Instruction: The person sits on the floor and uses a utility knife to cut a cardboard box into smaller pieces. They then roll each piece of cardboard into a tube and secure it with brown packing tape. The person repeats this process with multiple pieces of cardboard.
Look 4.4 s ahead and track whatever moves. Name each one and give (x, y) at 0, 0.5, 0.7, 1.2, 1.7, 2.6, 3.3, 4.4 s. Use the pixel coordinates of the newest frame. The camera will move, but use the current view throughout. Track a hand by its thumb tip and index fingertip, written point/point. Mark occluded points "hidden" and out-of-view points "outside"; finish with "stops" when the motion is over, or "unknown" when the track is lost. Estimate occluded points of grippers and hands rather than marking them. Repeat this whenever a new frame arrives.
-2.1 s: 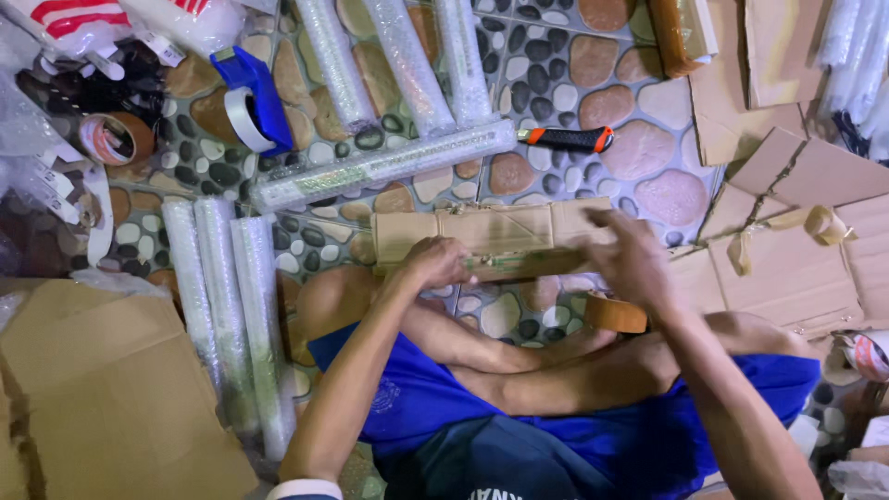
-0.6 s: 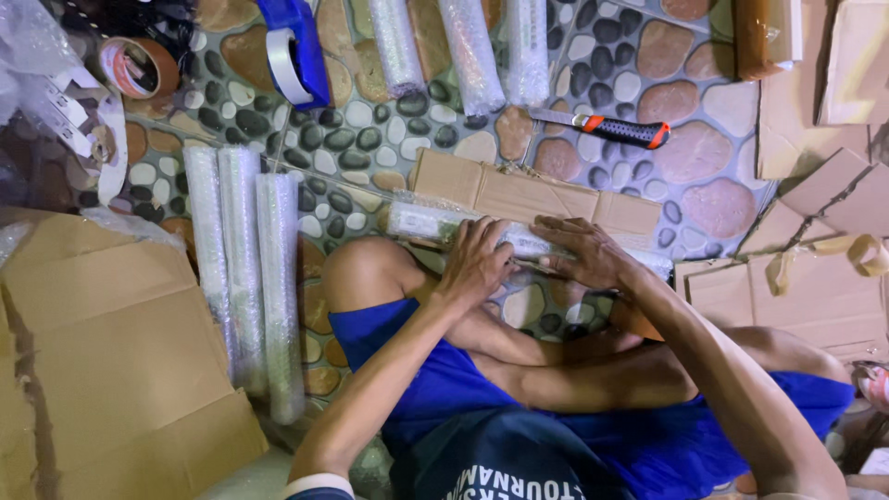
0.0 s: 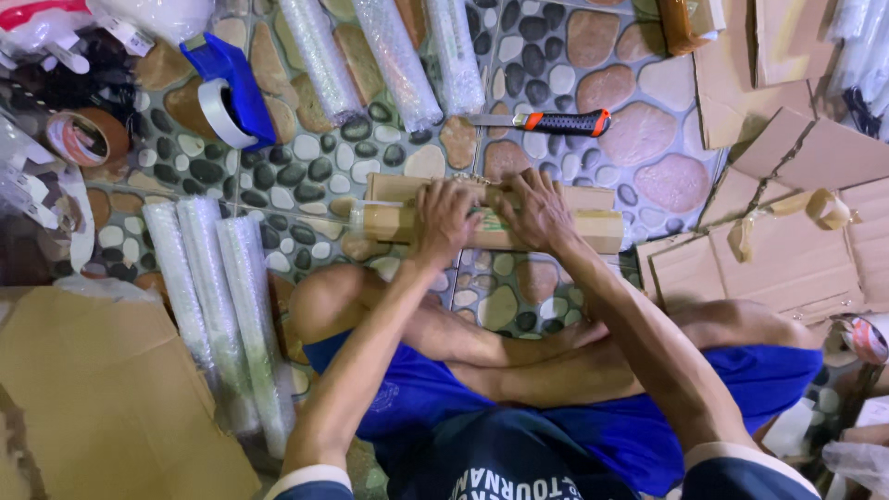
cardboard piece with green mark: (489, 219) (495, 215) (494, 220) (489, 218) (489, 224) (482, 218) (475, 207) (494, 224)
brown packing tape roll: (603, 299) (603, 299) (603, 299) (603, 299) (603, 299) (603, 299) (551, 270) (519, 290)
creased cardboard piece with staples and green print: (771, 257) (771, 257) (771, 257) (771, 257) (771, 257) (812, 262) stops
left hand: (491, 238)/(479, 217) (495, 229)/(495, 215) (494, 227)/(495, 214) (516, 241)/(488, 208) (508, 233)/(485, 211) (509, 243)/(482, 210) (493, 227)/(476, 206) (500, 241)/(492, 213)
right hand: (493, 217)/(506, 205) (501, 213)/(511, 210) (503, 204)/(517, 222) (533, 256)/(544, 206) (579, 279)/(591, 236) (669, 270)/(665, 272) (552, 282)/(569, 285) (527, 260)/(532, 270)

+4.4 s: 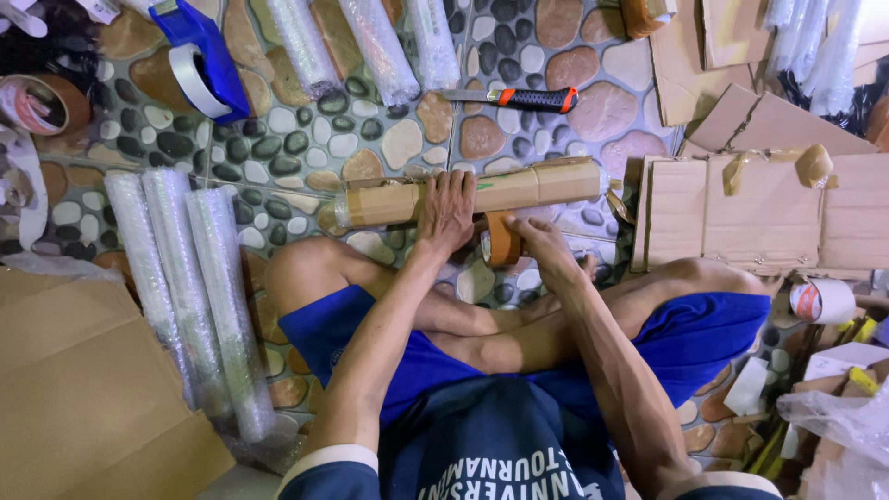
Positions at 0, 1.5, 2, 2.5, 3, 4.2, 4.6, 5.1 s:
brown packing tape roll: (500, 239) (497, 236) (497, 234) (498, 241) (494, 243) (504, 243) (504, 243) (493, 203)
left hand: (479, 208)/(471, 181) (472, 196)/(470, 178) (475, 196)/(470, 178) (474, 197)/(471, 178) (506, 226)/(476, 174) (483, 211)/(472, 188) (480, 207)/(471, 190) (460, 189)/(481, 147)
right hand: (504, 226)/(509, 238) (508, 245)/(511, 204) (509, 247)/(520, 210) (519, 247)/(533, 217) (513, 240)/(505, 220) (478, 179)/(486, 169) (476, 196)/(479, 183) (485, 231)/(499, 223)

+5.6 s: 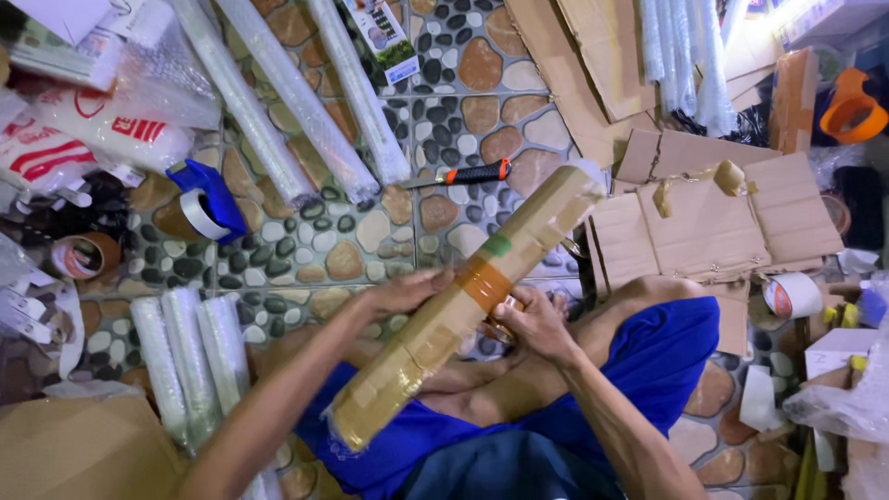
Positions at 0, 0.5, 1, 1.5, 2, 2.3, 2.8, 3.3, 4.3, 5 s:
cardboard piece with green mark: (472, 294) (395, 249) (402, 233) (529, 89) (348, 254) (337, 213) (318, 80) (224, 229) (311, 249) (374, 285)
brown packing tape roll: (506, 314) (425, 321) (532, 268) (609, 250) (495, 276) (490, 266) (514, 239) (407, 270) (466, 290) (542, 285)
left hand: (474, 279)/(473, 290) (427, 296)/(410, 270) (438, 282)/(422, 263) (503, 252)/(473, 163) (210, 257)/(230, 240) (443, 285)/(434, 232) (467, 238)/(444, 176) (354, 274)/(269, 194) (251, 222)/(224, 218) (504, 288)/(512, 262)
right hand: (479, 310)/(484, 315) (424, 342)/(426, 322) (508, 273)/(534, 269) (593, 255)/(609, 263) (473, 282)/(498, 286) (461, 277)/(489, 277) (492, 211)/(506, 226) (377, 245)/(397, 260) (443, 302)/(452, 287) (514, 292)/(537, 283)

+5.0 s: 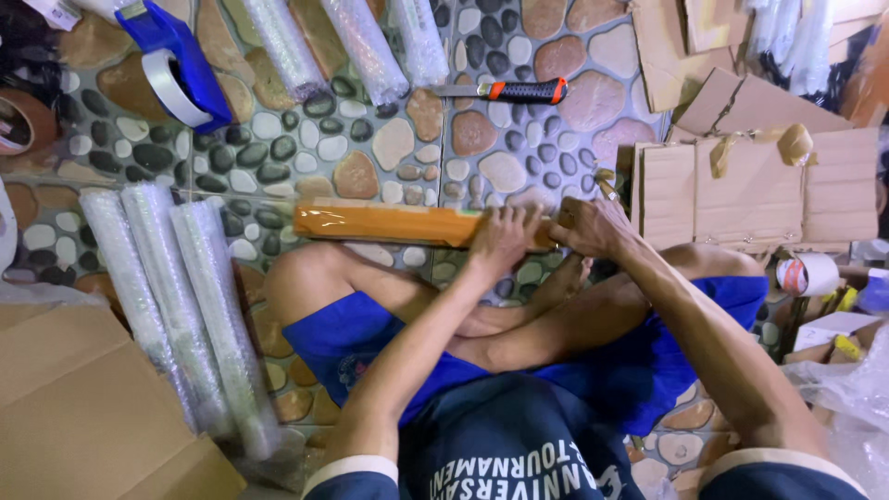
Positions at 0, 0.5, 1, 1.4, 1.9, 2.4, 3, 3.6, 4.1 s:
cardboard piece with green mark: (424, 226) (416, 238) (368, 261) (306, 259) (603, 188) outside outside stops
brown packing tape roll: (567, 231) (584, 258) stops
orange and black utility knife: (513, 90) (513, 90) (587, 178) (533, 283) (521, 240) (508, 198) (508, 198) (482, 122) (480, 103)
creased cardboard piece with staples and green print: (750, 190) (750, 190) (750, 190) (750, 190) (750, 190) (750, 190) (780, 210) (885, 213) (620, 229)
left hand: (532, 230)/(548, 203) (529, 271)/(552, 245) (505, 280)/(537, 264) (491, 260)/(520, 232) (638, 257)/(684, 173) (446, 247)/(426, 220) (479, 259)/(485, 232) (509, 177)/(528, 122) (546, 313)/(575, 250)
right hand: (542, 236)/(565, 228) (544, 176)/(546, 147) (611, 193)/(588, 168) (563, 297)/(556, 286) (480, 378)/(471, 307) (616, 121)/(686, 69) (683, 169)/(690, 158) outside (879, 293)/(884, 307)

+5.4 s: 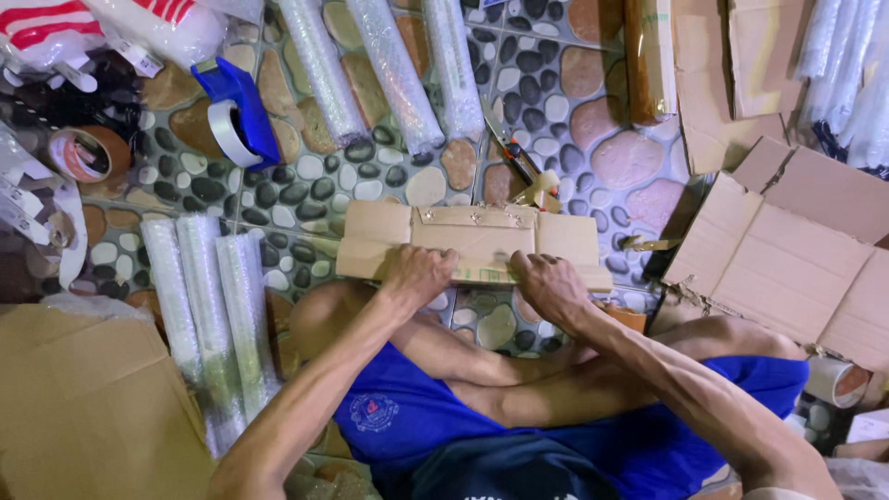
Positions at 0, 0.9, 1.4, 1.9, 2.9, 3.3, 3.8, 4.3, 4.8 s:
creased cardboard piece with staples and green print: (472, 244) (468, 257) (473, 255) (469, 261) (456, 229) (457, 230) (458, 238) (453, 253) (458, 244)
bubble-wrapped rod: (250, 333) (250, 333) (250, 333) (254, 340) (458, 251) (458, 248) (457, 245) (455, 249) (457, 242)
crumpled scrap of old tape: (542, 190) (553, 192) hidden hidden (614, 178) stops
left hand: (442, 276)/(445, 267) (403, 295)/(398, 283) (425, 302)/(405, 263) (277, 361)/(248, 366) (457, 254)/(469, 249) (479, 258)/(468, 252) (482, 269)/(463, 211) (486, 283)/(458, 249) (472, 278)/(462, 241)
right hand: (521, 288)/(523, 275) (518, 227)/(506, 212) unknown

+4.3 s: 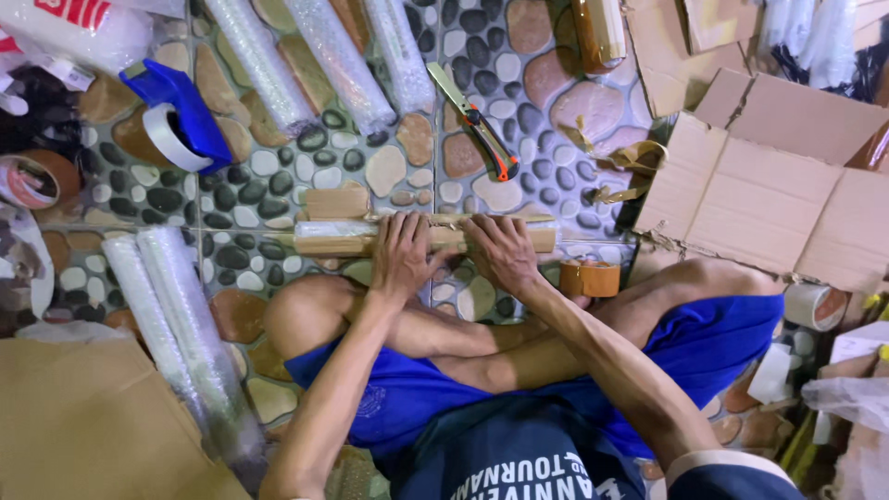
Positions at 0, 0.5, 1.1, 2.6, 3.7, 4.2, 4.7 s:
brown packing tape roll: (589, 278) (589, 284) (488, 265) (478, 269) (483, 270) (492, 259) (479, 243)
creased cardboard piece with staples and green print: (428, 233) (433, 223) (451, 221) stops
bubble-wrapped rod: (425, 229) (428, 220) (445, 219) (441, 220) (441, 221) (447, 219) (445, 212)
left hand: (460, 259)/(428, 229) (450, 256)/(432, 220) (481, 249)/(447, 211) (462, 228)/(445, 215) (454, 237)/(445, 217) (463, 232)/(446, 219) (485, 255)/(438, 215)
right hand: (475, 259)/(463, 230) (592, 324)/(606, 274) (483, 297)/(509, 288) (500, 273)/(502, 241) (519, 330)/(521, 319) (458, 208)/(463, 174) (472, 254)/(492, 239)

